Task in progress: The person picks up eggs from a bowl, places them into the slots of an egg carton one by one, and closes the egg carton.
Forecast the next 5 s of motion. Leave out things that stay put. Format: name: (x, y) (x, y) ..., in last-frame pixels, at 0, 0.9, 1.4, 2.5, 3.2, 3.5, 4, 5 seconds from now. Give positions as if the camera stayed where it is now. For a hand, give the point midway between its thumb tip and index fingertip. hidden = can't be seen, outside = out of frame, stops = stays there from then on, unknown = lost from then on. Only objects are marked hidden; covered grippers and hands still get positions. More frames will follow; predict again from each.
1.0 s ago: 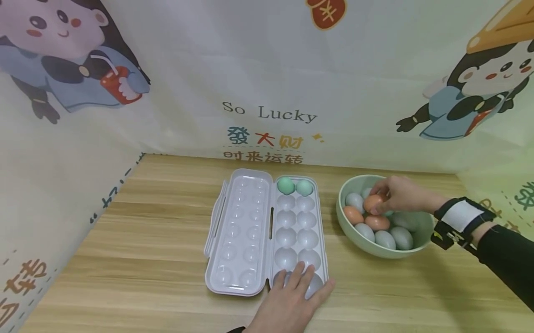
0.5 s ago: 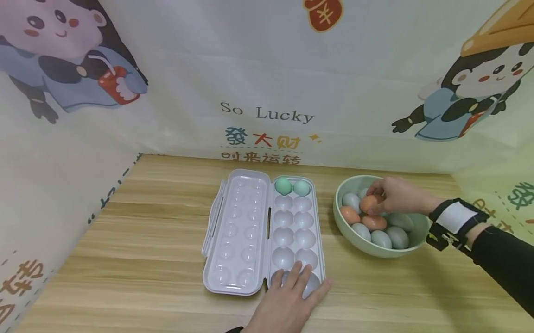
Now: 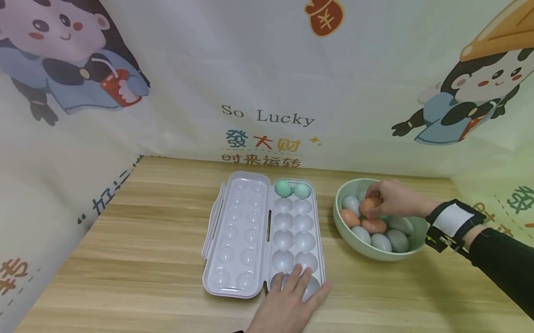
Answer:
brown egg: (369, 207) (370, 207) (369, 208) (358, 176) (312, 186) (299, 181) (288, 184) (281, 204)
right hand: (352, 205) (352, 204) (351, 206) (339, 178) (304, 188) (294, 182) (282, 186) (274, 203)

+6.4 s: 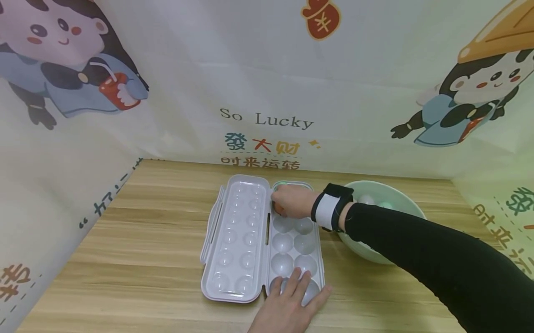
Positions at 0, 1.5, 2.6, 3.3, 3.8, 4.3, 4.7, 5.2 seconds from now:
right hand: (273, 209) (336, 216) (366, 238) (368, 239) (365, 239) (363, 239) stops

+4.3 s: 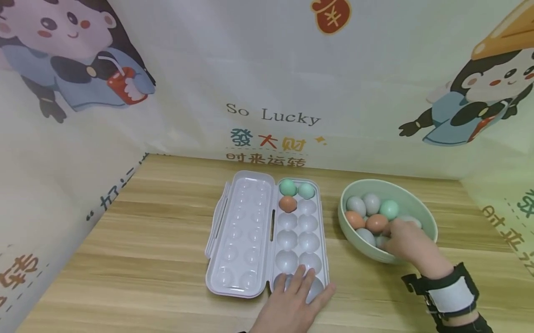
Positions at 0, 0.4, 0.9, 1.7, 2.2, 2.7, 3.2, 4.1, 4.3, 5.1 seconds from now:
gray egg: hidden hidden hidden hidden hidden (386, 223) (386, 215) (382, 215) (381, 214) (375, 214)
right hand: (369, 238) (369, 238) (367, 236) (371, 236) (372, 235) (369, 215) (366, 210) (364, 209) (364, 210) (358, 209)

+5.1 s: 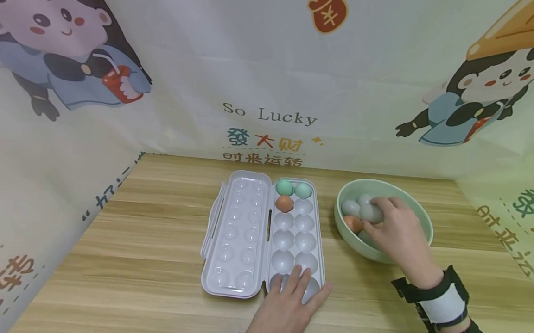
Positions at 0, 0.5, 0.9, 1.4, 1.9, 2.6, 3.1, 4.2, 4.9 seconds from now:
gray egg: (371, 214) (369, 214) (365, 214) (356, 216) (350, 219) (338, 207) (332, 194) (303, 192) (302, 205)
right hand: (355, 209) (351, 210) (347, 210) (339, 210) (334, 214) (323, 204) (316, 194) (296, 193) (293, 200)

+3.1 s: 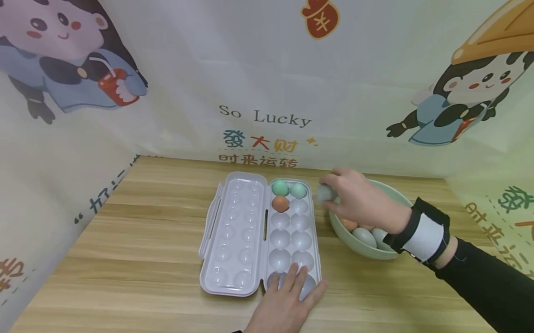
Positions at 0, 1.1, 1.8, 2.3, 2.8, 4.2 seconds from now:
gray egg: (326, 193) (299, 192) (297, 204) stops
right hand: (311, 194) (292, 193) (289, 200) (287, 204) (290, 199) (308, 198)

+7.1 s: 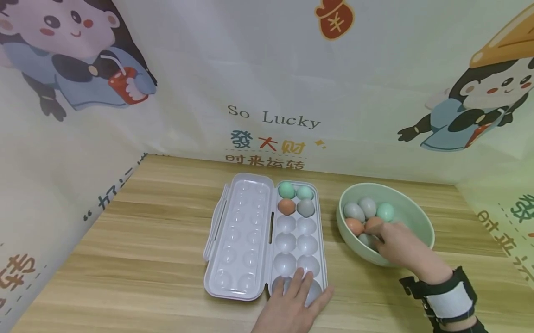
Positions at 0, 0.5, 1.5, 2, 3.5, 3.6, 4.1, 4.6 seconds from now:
gray egg: (368, 240) (368, 240) (368, 237) (369, 236) (369, 234) (369, 233) (373, 227) (375, 219)
right hand: (356, 234) (357, 234) (351, 228) (351, 228) (350, 226) (351, 226) (358, 218) (360, 212)

